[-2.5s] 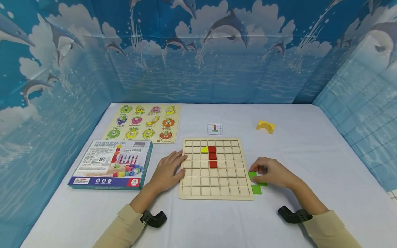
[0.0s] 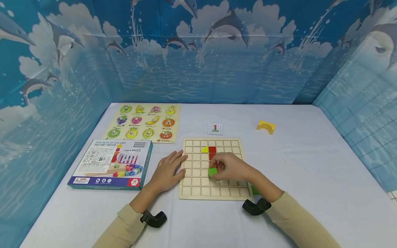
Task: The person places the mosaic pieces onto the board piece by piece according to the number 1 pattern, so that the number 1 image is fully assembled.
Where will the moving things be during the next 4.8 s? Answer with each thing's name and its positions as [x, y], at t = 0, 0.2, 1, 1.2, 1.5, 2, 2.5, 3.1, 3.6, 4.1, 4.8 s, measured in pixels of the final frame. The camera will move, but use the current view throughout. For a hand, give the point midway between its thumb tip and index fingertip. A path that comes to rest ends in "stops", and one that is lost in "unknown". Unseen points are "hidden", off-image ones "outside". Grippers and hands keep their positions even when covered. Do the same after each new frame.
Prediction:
green square mosaic tile: [213, 172] [210, 172] [205, 172] stops
right hand: [217, 174] [214, 175] [209, 174] [209, 174] [209, 174] [209, 175] [211, 175] [223, 176] [234, 176] [246, 176] [261, 175]

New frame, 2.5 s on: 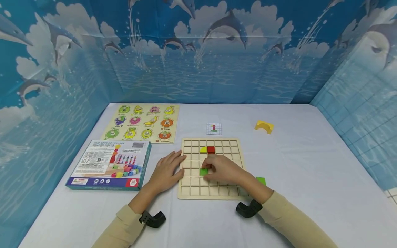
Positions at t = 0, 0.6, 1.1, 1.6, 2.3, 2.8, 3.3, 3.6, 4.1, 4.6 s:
right hand: [209, 175] [222, 175] [233, 176] [245, 176] [259, 174] [263, 180] [265, 182] stops

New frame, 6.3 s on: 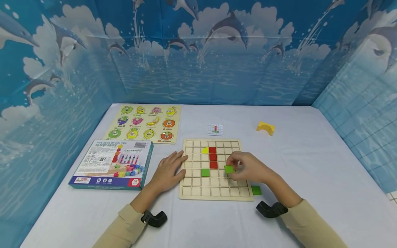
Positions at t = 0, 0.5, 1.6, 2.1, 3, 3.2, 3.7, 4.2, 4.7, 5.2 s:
green square mosaic tile: [230, 169] [221, 169] [215, 173] stops
right hand: [235, 171] [226, 172] [220, 175] [219, 174] [223, 174] [227, 174] [239, 174] [248, 174] [256, 181] [260, 189]

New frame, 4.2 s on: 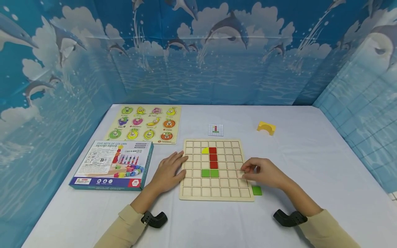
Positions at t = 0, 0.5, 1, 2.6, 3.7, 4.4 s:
green square mosaic tile: [257, 191] [257, 191] [257, 191] [250, 178] [232, 174] [225, 172]
right hand: [248, 175] [256, 182] [260, 190] [253, 180] [236, 176] [229, 175]

